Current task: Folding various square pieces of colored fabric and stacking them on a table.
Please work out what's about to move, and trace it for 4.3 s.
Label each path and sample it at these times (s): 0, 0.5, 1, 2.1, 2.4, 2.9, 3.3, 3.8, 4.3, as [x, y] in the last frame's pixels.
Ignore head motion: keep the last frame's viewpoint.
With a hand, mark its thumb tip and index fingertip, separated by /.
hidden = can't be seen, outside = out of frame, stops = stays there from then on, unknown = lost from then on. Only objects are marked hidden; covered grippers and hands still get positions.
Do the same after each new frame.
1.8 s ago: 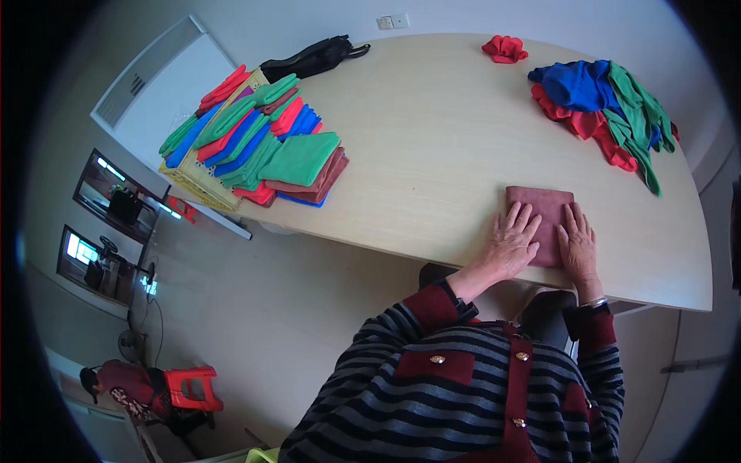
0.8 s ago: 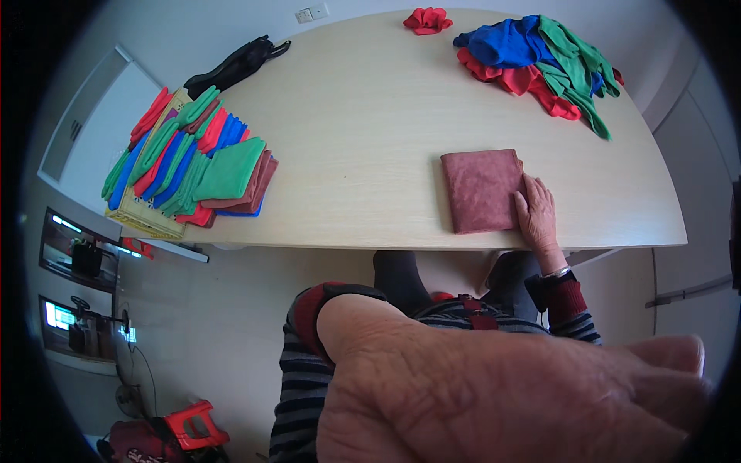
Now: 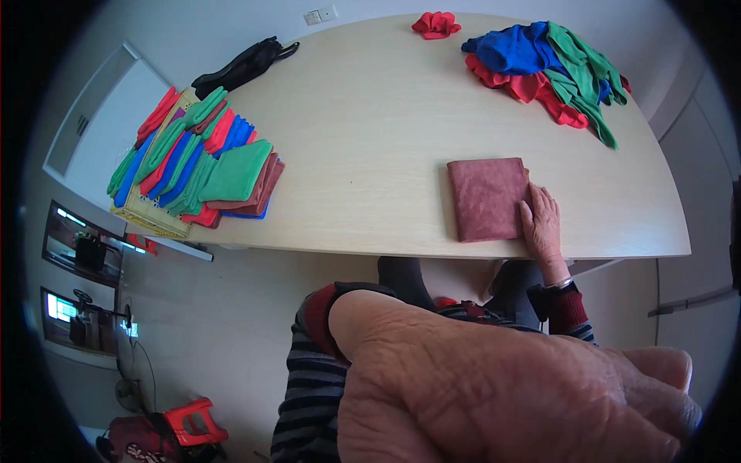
brown folded cloth: [487, 199] [487, 199] [487, 199] [487, 199] [487, 199] [487, 199] [487, 199] [512, 197] [523, 197]
left hand: [650, 389]/[683, 269] [724, 258]/[690, 160] unknown

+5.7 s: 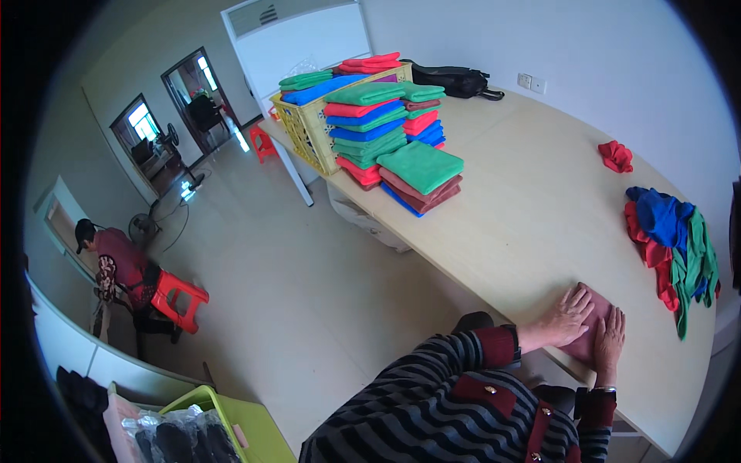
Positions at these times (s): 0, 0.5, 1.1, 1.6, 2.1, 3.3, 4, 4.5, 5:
brown folded cloth: [591, 325] [589, 325] [590, 328] [587, 319] [595, 332] [589, 353] [566, 312] [563, 303] [569, 312]
left hand: [586, 329]/[591, 303] [584, 330]/[590, 305] [583, 336]/[589, 308] [571, 346]/[584, 312] [557, 360]/[582, 327] [562, 341]/[574, 328] [546, 278]/[551, 259] [556, 295]/[559, 275] [570, 308]/[571, 282]
right hand: [604, 322]/[616, 308] [597, 324]/[608, 304] [607, 337]/[618, 320] [592, 328]/[604, 310] [613, 351]/[623, 340] [597, 377]/[614, 356] [586, 304]/[600, 285] [566, 300]/[582, 281] [581, 304]/[592, 284]

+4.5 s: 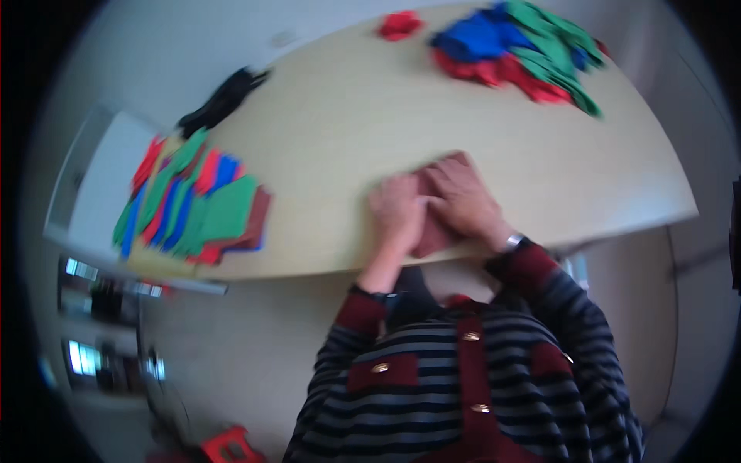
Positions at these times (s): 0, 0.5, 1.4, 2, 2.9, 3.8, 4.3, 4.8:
brown folded cloth: [428, 203] [450, 197] [453, 189] [441, 199] [392, 260] [215, 214] [220, 208] [220, 208]
left hand: [421, 199]/[408, 178] [445, 196]/[426, 173] [442, 202]/[422, 180] [417, 210]/[391, 192] [376, 264]/[378, 253] [200, 222]/[205, 221] [270, 240]/[261, 235] [366, 232]/[366, 231]
right hand: [429, 198]/[429, 167] [456, 181]/[451, 155] [466, 169]/[466, 145] [459, 182]/[455, 153] [406, 238]/[396, 207] [439, 237]/[431, 210] [476, 192]/[471, 183] [518, 77]/[519, 81]

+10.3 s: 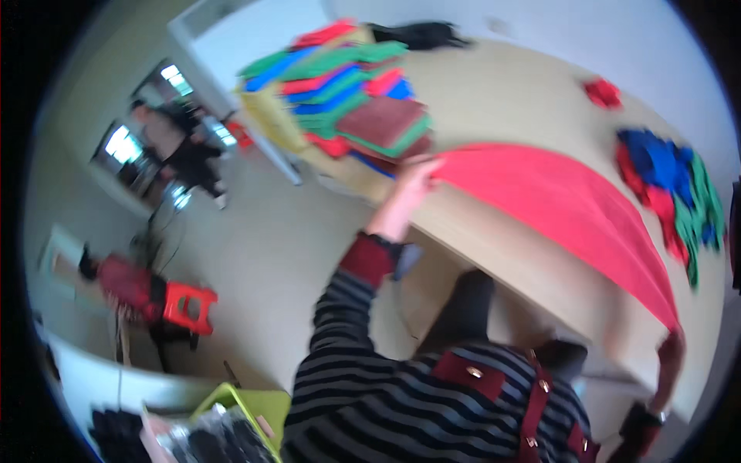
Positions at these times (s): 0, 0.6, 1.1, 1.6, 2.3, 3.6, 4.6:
red cloth: [562, 208] [567, 260] [575, 259] [585, 244] [563, 250] [593, 190] [518, 216]
left hand: [438, 156]/[437, 156] [423, 239]/[422, 242] [517, 201]/[516, 197] [567, 258]/[566, 252] [544, 278]/[550, 256] [521, 76]/[519, 72] [430, 184]/[435, 174]
right hand: [679, 326]/[675, 327] [647, 369]/[642, 369] [636, 278]/[630, 279] [579, 255]/[572, 263] [597, 247]/[593, 251] [710, 181]/[698, 176] [598, 268]/[594, 272]

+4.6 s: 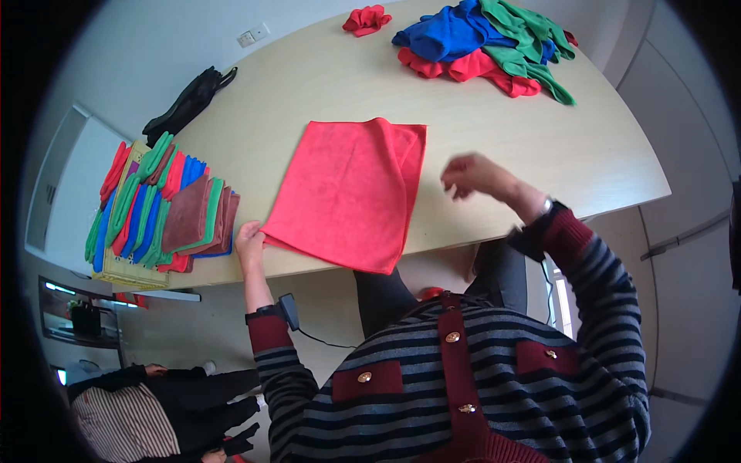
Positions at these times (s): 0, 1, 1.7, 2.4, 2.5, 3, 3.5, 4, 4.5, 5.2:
red cloth: [350, 193] [345, 194] [356, 192] [386, 174] [388, 173] [389, 177] [380, 180] [379, 180] [379, 178] [389, 178]
left hand: [261, 235]/[259, 223] [388, 258]/[369, 235] unknown
right hand: [440, 179]/[442, 184] [420, 124]/[421, 122] [428, 133]/[430, 127] [479, 177]/[479, 177] [482, 181]/[482, 181] [482, 182]/[484, 184] [485, 179]/[491, 183] [453, 157]/[449, 148] [406, 166]/[395, 140] [402, 133]/[400, 110]

